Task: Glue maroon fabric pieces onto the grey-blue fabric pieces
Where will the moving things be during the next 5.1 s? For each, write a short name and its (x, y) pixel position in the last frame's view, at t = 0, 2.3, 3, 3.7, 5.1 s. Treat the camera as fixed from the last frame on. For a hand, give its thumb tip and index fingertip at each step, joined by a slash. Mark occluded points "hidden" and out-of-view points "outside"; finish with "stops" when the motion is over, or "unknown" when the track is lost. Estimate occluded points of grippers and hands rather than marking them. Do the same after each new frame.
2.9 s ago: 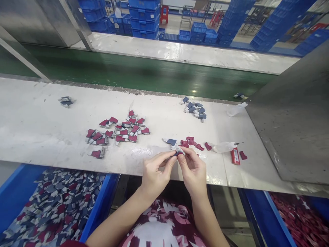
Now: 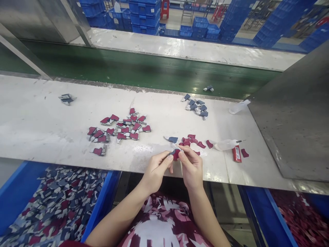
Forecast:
clear plastic glue bottle: (226, 145) (240, 159) (224, 169) (189, 162) (181, 158)
grey-blue fabric piece: (208, 89) (188, 115) (159, 150) stops
left hand: (173, 155)/(170, 169) (186, 111)/(186, 108) (143, 127)/(139, 119) (159, 156)/(163, 147) (160, 153)/(157, 144)
right hand: (179, 152)/(176, 147) (216, 155)/(242, 152) (209, 161)/(225, 159) (181, 159)/(185, 153) (175, 155)/(178, 150)

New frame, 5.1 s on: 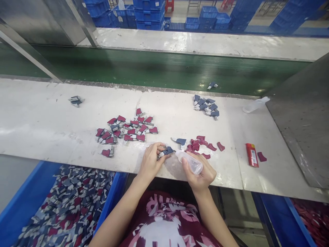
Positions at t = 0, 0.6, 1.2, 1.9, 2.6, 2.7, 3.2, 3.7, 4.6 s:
clear plastic glue bottle: (191, 163) (186, 165) (183, 162) (226, 150) (237, 144) stops
grey-blue fabric piece: (167, 151) (167, 151) (167, 151) (170, 145) (172, 142) (172, 142) (172, 142) (169, 143) (178, 144)
maroon fabric piece: (221, 146) (221, 146) (221, 146) (221, 146) (221, 146) (221, 146) (221, 146) (218, 141) (178, 148)
grey-blue fabric piece: (212, 86) (212, 86) (212, 86) (212, 86) (183, 80) (185, 82) (180, 98) stops
left hand: (168, 155)/(165, 146) (166, 155)/(165, 146) (165, 155)/(164, 146) (172, 151)/(171, 138) (185, 86)/(182, 81) (184, 87)/(182, 83) (176, 117)/(173, 113) (172, 145)/(171, 142) (177, 150)/(176, 143)
right hand: (184, 158)/(187, 154) (180, 162)/(181, 157) (178, 159)/(179, 154) (219, 150)/(229, 148) (230, 144)/(244, 142) (231, 145)/(242, 143) (223, 147)/(220, 144) (214, 137)/(215, 139) (183, 147)/(183, 144)

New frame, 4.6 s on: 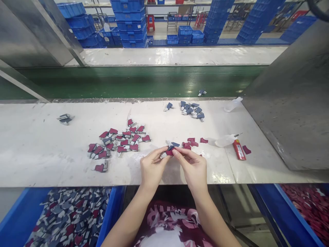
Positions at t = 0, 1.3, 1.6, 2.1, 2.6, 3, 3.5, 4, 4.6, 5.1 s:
grey-blue fabric piece: (170, 149) (177, 156) (177, 157) (176, 155) (171, 152) (182, 144) (190, 146) (187, 148) (152, 160) (149, 157)
maroon fabric piece: (170, 153) (181, 159) (182, 161) (177, 160) (171, 155) (181, 147) (193, 143) (192, 146) (153, 157) (150, 155)
grey-blue fabric piece: (202, 92) (202, 92) (202, 92) (202, 92) (202, 92) (202, 92) (162, 92) (157, 89) (146, 120) (159, 140)
left hand: (170, 155)/(168, 148) (178, 161)/(166, 144) (178, 163)/(165, 145) (179, 161)/(175, 151) (171, 155)/(168, 150) (164, 105)/(163, 106) (160, 94)/(162, 92) (156, 93)/(156, 88) (144, 119)/(146, 120) (153, 138)/(156, 135)
right hand: (174, 151)/(174, 148) (185, 154)/(176, 148) (188, 155)/(179, 150) (181, 153)/(177, 150) (175, 152)/(173, 145) (184, 145)/(183, 139) (199, 140)/(192, 142) (196, 138)/(186, 138) (149, 159)/(149, 149) (151, 157)/(153, 146)

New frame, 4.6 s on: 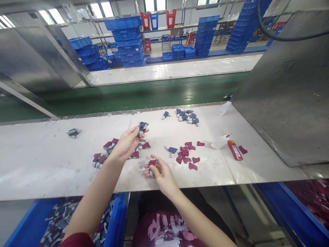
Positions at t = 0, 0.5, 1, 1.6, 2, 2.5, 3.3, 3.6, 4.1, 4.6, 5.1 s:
clear plastic glue bottle: (220, 143) (220, 143) (220, 143) (204, 155) (192, 164) (193, 163) (194, 168) (189, 168) (186, 166) (191, 164) (191, 163)
grey-blue fabric piece: (152, 165) (149, 161) (145, 157) stops
maroon fabric piece: (153, 163) (149, 159) (146, 156) stops
grey-blue fabric piece: (143, 127) (155, 145) (173, 164) (169, 160) stops
left hand: (142, 127)/(144, 128) (151, 144)/(154, 141) (178, 168)/(178, 162) (170, 164)/(171, 160) (170, 163)/(170, 160) (168, 163)/(170, 160) (169, 164)/(169, 161) (171, 164)/(169, 161) (170, 163)/(169, 161) stops
right hand: (149, 163)/(149, 155) (151, 162)/(153, 152) (211, 146)/(213, 142) unknown

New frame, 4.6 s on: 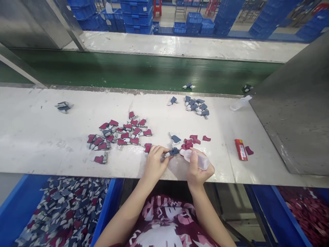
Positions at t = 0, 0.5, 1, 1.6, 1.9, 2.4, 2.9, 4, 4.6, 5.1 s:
clear plastic glue bottle: (196, 159) (196, 158) (234, 142) (234, 135) stops
grey-blue fabric piece: (173, 152) (173, 152) (170, 157) (166, 149) (166, 149) (166, 149) (169, 150) (184, 159) (182, 158) (178, 153)
maroon fabric piece: hidden hidden hidden (193, 138) (191, 138) (203, 147) (174, 154) (183, 160) (183, 159) (178, 152)
grey-blue fabric piece: (189, 86) (189, 86) (189, 86) (189, 86) (172, 80) (180, 99) stops
left hand: (169, 154)/(171, 153) (169, 155)/(170, 153) (167, 159)/(167, 157) (167, 88)/(163, 84) (168, 87)/(168, 82) (171, 125)/(170, 115) (166, 154)/(166, 149) (181, 166)/(179, 158) (181, 165)/(180, 158) (179, 157)/(171, 145)
right hand: (192, 153)/(190, 150) (190, 152)/(189, 150) (228, 140)/(241, 142) (205, 141)/(202, 136) (197, 142)/(192, 137) (204, 147)/(203, 144) (178, 153)/(179, 151) (190, 159)/(189, 159) (189, 158)/(180, 153) (182, 150)/(178, 152)

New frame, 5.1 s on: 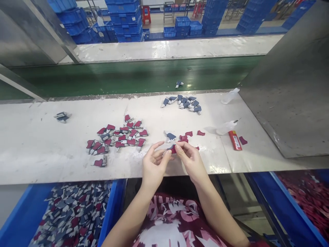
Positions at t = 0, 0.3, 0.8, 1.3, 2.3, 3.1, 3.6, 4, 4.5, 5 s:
clear plastic glue bottle: (226, 128) (226, 128) (226, 128) (226, 128) (226, 128) (240, 147) (199, 157) (192, 155) (192, 155) (195, 159)
grey-blue fabric piece: (172, 149) (174, 147) (173, 150) (169, 147) hidden (133, 115) stops
maroon fabric piece: (174, 149) (175, 147) (177, 150) (171, 151) hidden (133, 114) stops
grey-blue fabric piece: (179, 84) (179, 84) (179, 84) (179, 84) (154, 83) (167, 137) (168, 148) stops
left hand: (172, 152)/(165, 142) (175, 151)/(168, 141) (175, 154)/(165, 139) (170, 151)/(166, 143) (151, 85)/(145, 82) (157, 138)/(160, 138) (168, 155)/(168, 150) stops
right hand: (174, 145)/(171, 148) (174, 148)/(170, 144) (175, 147)/(172, 145) (173, 144)/(167, 141) (211, 130)/(216, 124) (224, 137)/(239, 135) (189, 152)/(191, 149) (181, 152)/(183, 148) (182, 151)/(184, 148) (185, 153)/(186, 152)

